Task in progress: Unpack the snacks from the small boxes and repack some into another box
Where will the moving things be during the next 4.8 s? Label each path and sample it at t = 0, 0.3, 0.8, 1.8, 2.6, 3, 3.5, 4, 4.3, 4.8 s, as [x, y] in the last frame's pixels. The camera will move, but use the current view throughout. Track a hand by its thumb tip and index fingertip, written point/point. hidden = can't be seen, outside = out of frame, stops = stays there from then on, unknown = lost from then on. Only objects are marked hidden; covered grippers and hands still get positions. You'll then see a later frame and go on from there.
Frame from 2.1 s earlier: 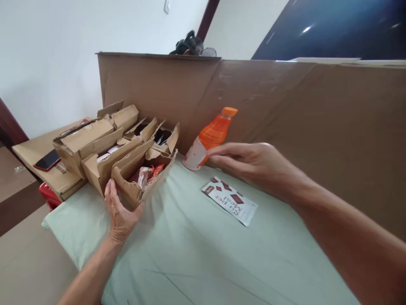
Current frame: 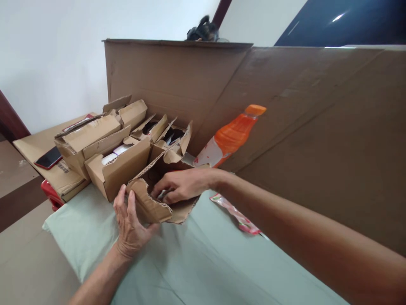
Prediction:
orange and white snack pouch: [162, 195] [173, 175] [168, 179] [160, 185] [232, 200] [274, 209] stops
small torn cardboard box: [160, 191] [160, 189] [161, 190] [155, 183] [150, 175] [153, 175] [151, 175] [153, 174] stops
left hand: [158, 215]/[133, 192] [158, 214]/[131, 191] [157, 214]/[134, 191] [154, 208]/[128, 185] [151, 202]/[121, 181] stops

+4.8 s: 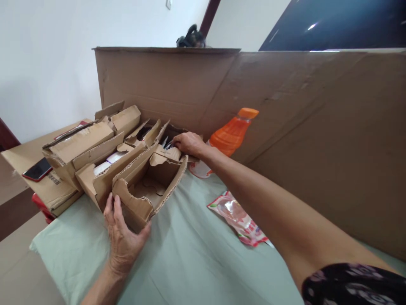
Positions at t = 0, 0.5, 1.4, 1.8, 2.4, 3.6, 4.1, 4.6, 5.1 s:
bunch of white and brown packets: [169, 143] [167, 143] [173, 139] [206, 152] [272, 177] [259, 198] stops
dark red snack pouch: hidden hidden [180, 145] [180, 145] [180, 145] [172, 141] [284, 134] [262, 191] [262, 191]
right hand: [175, 144]/[169, 144] [168, 145]/[165, 147] [178, 132]/[176, 137] unknown

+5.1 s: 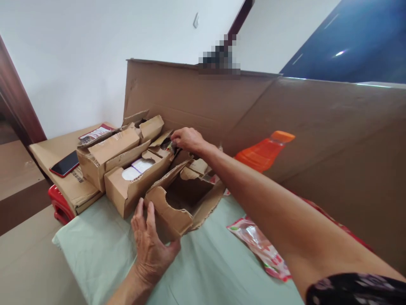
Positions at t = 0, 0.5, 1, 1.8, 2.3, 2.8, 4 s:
colorful printed snack bag: hidden [168, 144] [173, 144] [218, 100] [315, 187] hidden [317, 228]
purple and white carton: [142, 165] [142, 165] [142, 165] [142, 165] [142, 165] [142, 165] [135, 173]
small torn cardboard box: [184, 199] [183, 200] [185, 200] [179, 195] [177, 192] [185, 200] [173, 202]
left hand: [171, 229]/[151, 203] [169, 230]/[151, 203] [171, 229]/[151, 203] [178, 227]/[150, 199] [180, 226]/[150, 197] [179, 231]/[152, 203] [136, 227]/[105, 208]
right hand: [175, 141]/[169, 141] [171, 148]/[165, 148] [176, 144]/[169, 146] [262, 91]/[251, 96] [377, 188]/[358, 189] unknown

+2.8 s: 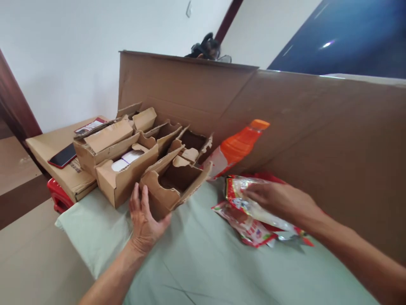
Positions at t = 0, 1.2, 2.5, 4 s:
purple and white carton: [131, 157] [128, 163] [136, 159] [377, 251]
small torn cardboard box: [174, 184] [164, 187] stops
left hand: [168, 209]/[144, 186] [130, 208]/[102, 192] [123, 193]/[95, 174] [119, 197]/[94, 174]

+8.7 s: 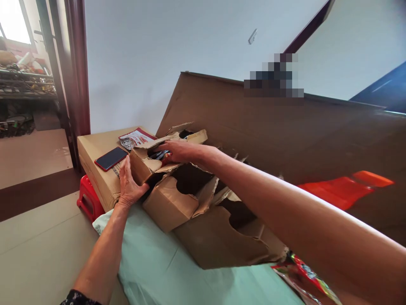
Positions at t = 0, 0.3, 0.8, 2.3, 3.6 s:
red pouch with white packet: [161, 155] [161, 156] hidden outside outside
small cardboard box with long flaps: [152, 161] [152, 161] [151, 159] [179, 153] [174, 148]
left hand: [146, 181]/[128, 156] [146, 182]/[128, 156] [147, 181]/[128, 157] [142, 170]/[125, 150] [145, 173]/[126, 153]
right hand: [163, 163]/[150, 156] [163, 166]/[149, 158] [152, 157]/[146, 157] outside [202, 139]/[195, 136]

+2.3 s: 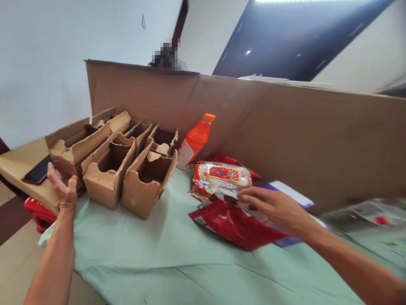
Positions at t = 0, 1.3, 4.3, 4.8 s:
red pouch with white packet: [235, 222] [214, 213] stops
red and yellow snack bag: hidden [119, 128] [265, 245] [256, 249]
small cardboard box with long flaps: [77, 152] [77, 149] [88, 142] [88, 142]
left hand: [75, 175]/[50, 163] [82, 176]/[53, 165] [73, 175]/[52, 167] [169, 253]/[176, 240]
right hand: [239, 195]/[236, 199] [122, 129]/[118, 128] [287, 210]/[276, 214] [194, 167]/[187, 172]

